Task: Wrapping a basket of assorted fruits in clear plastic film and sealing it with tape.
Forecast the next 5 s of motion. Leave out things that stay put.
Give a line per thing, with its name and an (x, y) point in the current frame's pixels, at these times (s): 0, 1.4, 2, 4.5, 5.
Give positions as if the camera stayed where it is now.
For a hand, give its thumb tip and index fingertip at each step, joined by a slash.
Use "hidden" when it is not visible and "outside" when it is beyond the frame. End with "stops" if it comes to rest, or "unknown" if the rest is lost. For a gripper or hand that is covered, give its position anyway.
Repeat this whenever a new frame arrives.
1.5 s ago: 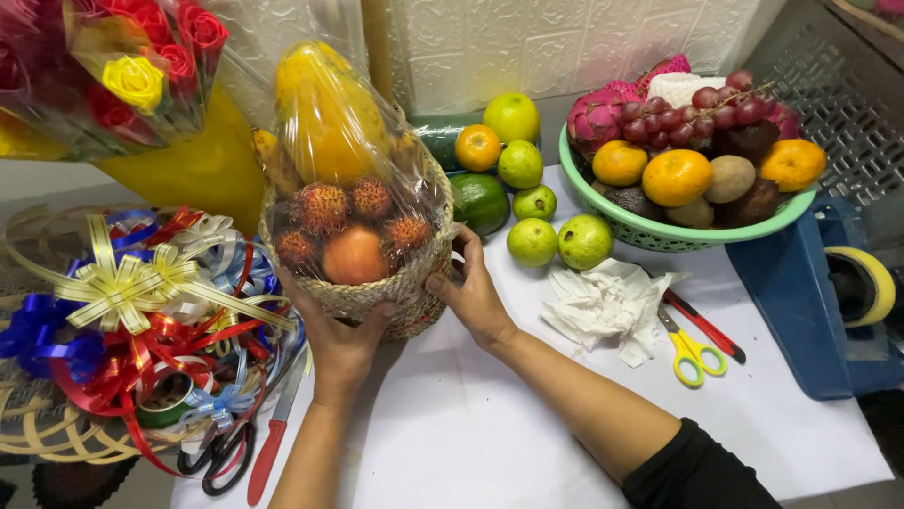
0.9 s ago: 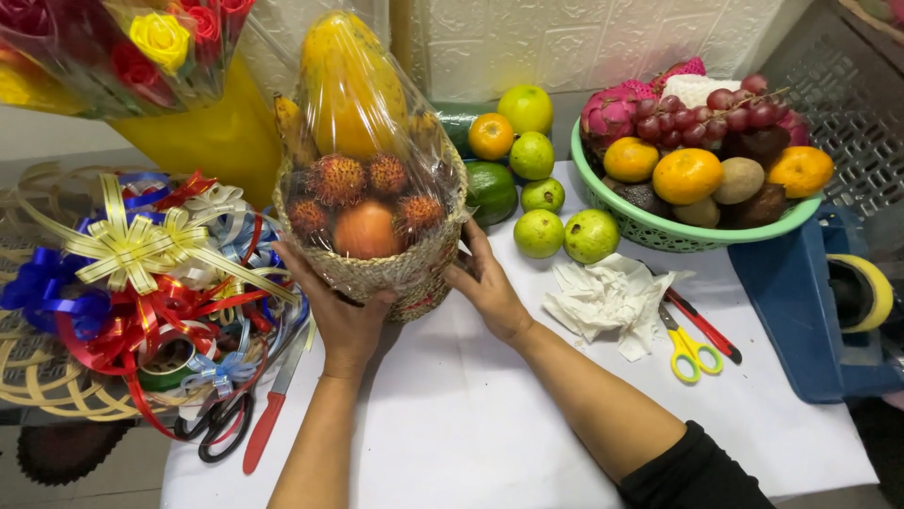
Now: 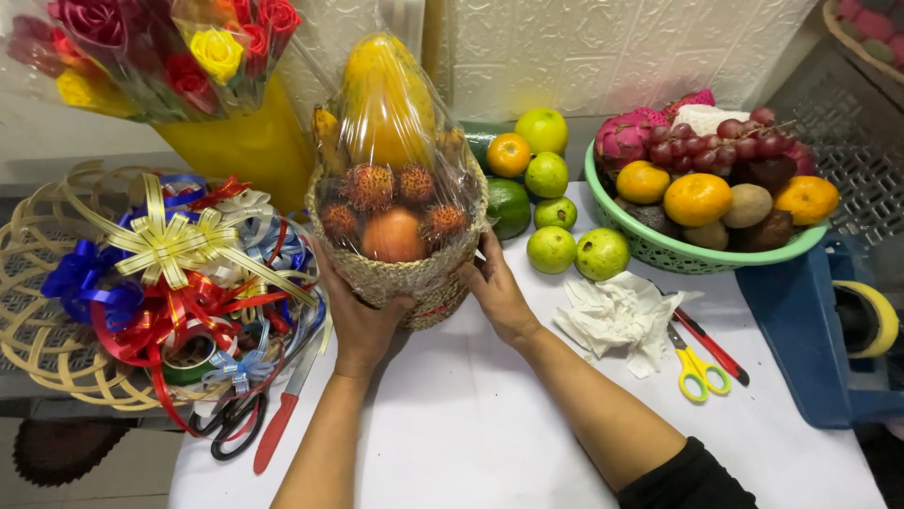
woven fruit basket wrapped in clear film: (394, 204) (400, 211) (399, 216) (369, 223) (369, 223)
strip of clear tape: hidden hidden hidden outside (895, 379)
left hand: (418, 303)/(307, 238) (294, 230)/(343, 200) (291, 253)/(326, 211) unknown
right hand: (457, 258)/(476, 208) (503, 239)/(469, 216) (513, 237)/(483, 221) outside outside/(899, 382)

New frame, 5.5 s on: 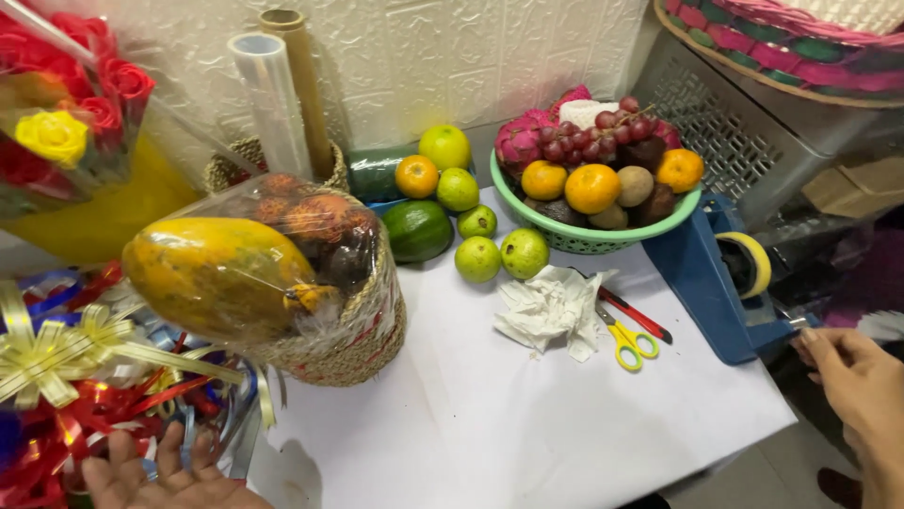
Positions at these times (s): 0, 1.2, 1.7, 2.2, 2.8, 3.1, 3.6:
strip of clear tape: (798, 324) (455, 315) (402, 311) (387, 311) (387, 323) (385, 326) hidden
left hand: (122, 490)/(87, 468) (297, 396)/(138, 366) (317, 358)/(153, 331) (297, 350)/(184, 312) (303, 345)/(185, 315) (342, 359)/(181, 337) (366, 325)/(187, 339)
right hand: (808, 330)/(802, 339) (468, 333)/(456, 305) (400, 310)/(416, 291) (379, 307)/(401, 303) (374, 310)/(393, 323) (369, 331)/(397, 320) (374, 324)/(407, 192)

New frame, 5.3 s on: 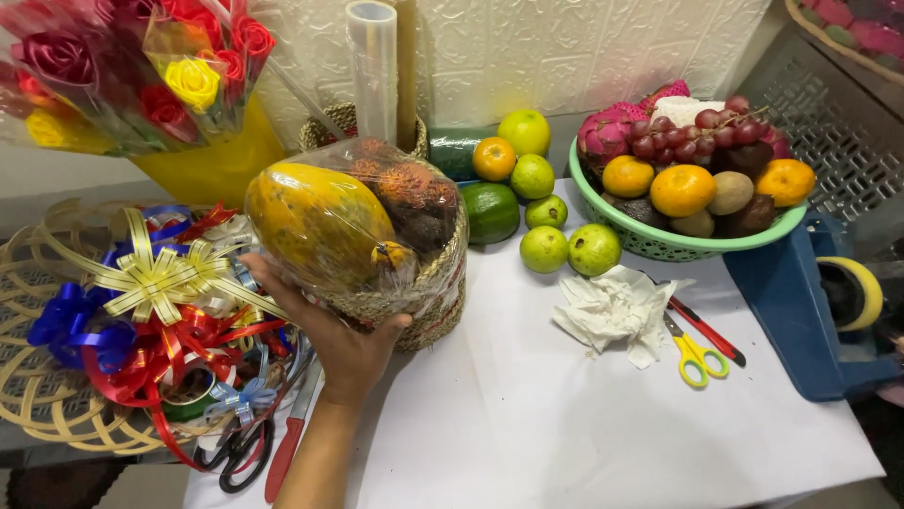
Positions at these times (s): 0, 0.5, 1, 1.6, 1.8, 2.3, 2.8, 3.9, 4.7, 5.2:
strip of clear tape: hidden hidden hidden (451, 312) (445, 298) (436, 287) (438, 287) hidden hidden hidden
left hand: (406, 319)/(255, 272) (399, 323)/(248, 281) (400, 320)/(244, 276) (424, 303)/(261, 268) (426, 305)/(264, 268) (419, 302)/(269, 271) (418, 309)/(274, 278) (409, 317)/(267, 291) (283, 302)/(254, 264) (257, 224)/(297, 199)

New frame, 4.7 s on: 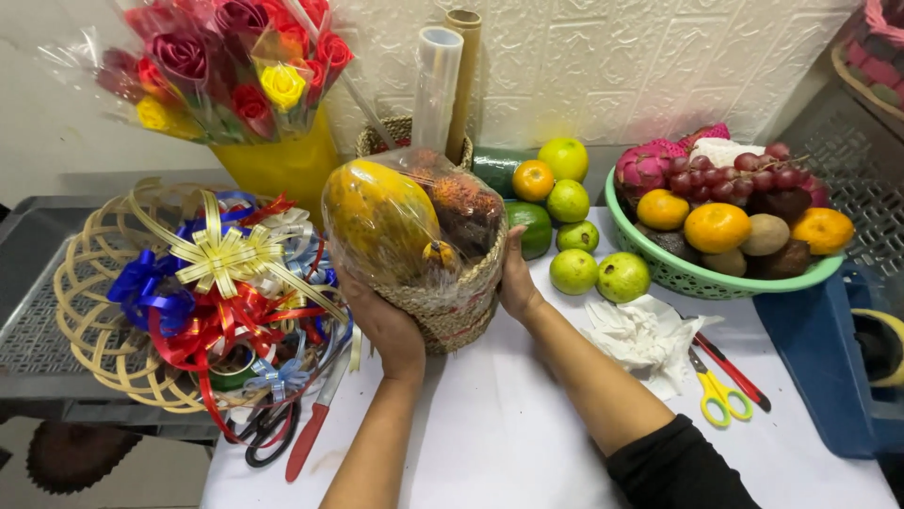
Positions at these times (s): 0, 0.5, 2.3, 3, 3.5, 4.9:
woven fruit basket wrapped in clear film: (420, 246) (426, 237) (418, 234) (420, 233) (422, 229) (413, 224)
strip of clear tape: hidden hidden outside outside (847, 442) (499, 277)
left hand: (346, 286)/(321, 250) (332, 213)/(362, 197) (464, 329)/(349, 277) (452, 328)/(343, 268) (450, 330)/(342, 268) (461, 321)/(341, 259)
right hand: (526, 223)/(475, 211) (548, 279)/(502, 240) outside outside (881, 423)/(876, 431) (490, 280)/(511, 266)

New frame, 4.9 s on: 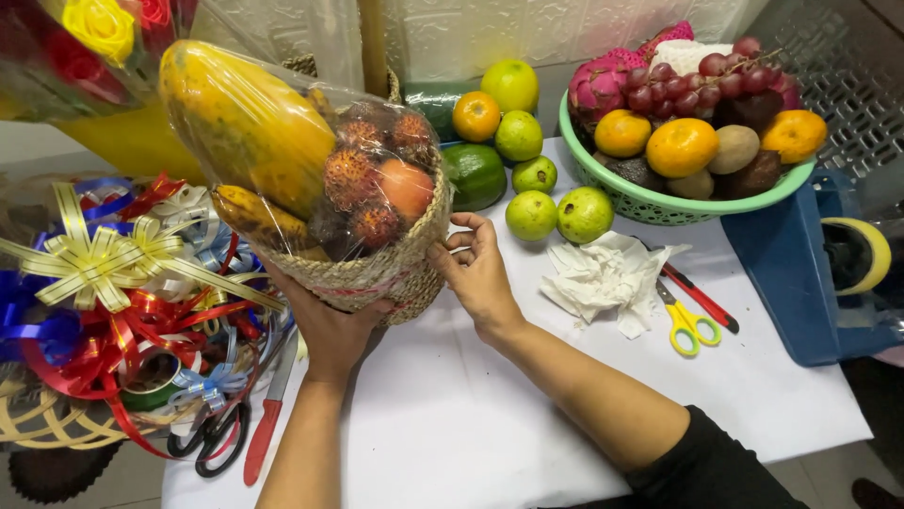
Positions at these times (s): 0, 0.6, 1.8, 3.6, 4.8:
woven fruit basket wrapped in clear film: (328, 189) (333, 202) (344, 199) (351, 202) (348, 194)
left hand: (401, 295)/(247, 245) (404, 291)/(250, 248) (356, 313)/(323, 238) (418, 249)/(458, 207) (434, 246)/(441, 221)
right hand: (429, 242)/(455, 221) (432, 251)/(446, 219) (432, 318)/(444, 245) (878, 332)/(867, 345) unknown

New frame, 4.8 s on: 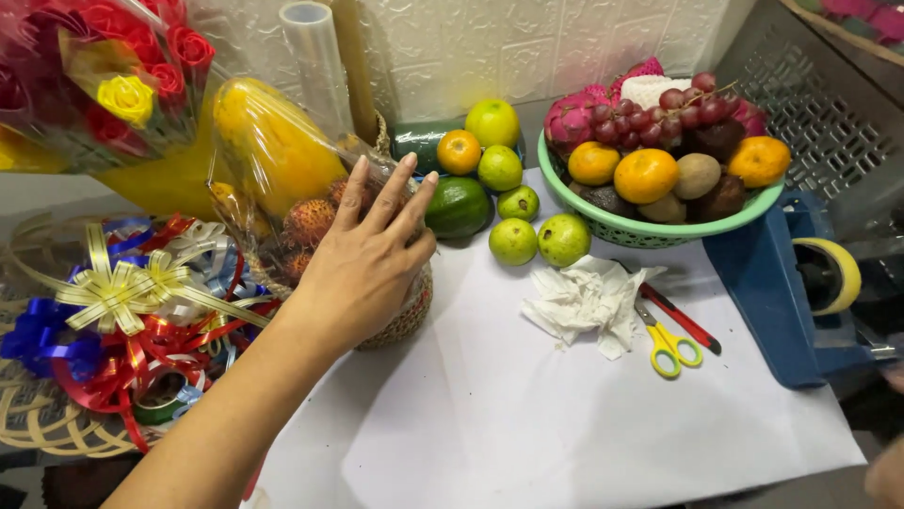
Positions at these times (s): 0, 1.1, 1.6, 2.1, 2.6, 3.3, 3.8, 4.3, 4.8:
woven fruit basket wrapped in clear film: (325, 223) (327, 215) (320, 214) (329, 213) (324, 216) (349, 235) (327, 227) (324, 227) (333, 223)
left hand: (411, 268)/(418, 245) (419, 259)/(425, 238) (419, 270)/(421, 255) (429, 267)/(423, 251) (427, 255)/(424, 247) (412, 245)/(400, 165) (280, 339)/(252, 307) (244, 268)/(286, 245) (237, 322)/(226, 276)

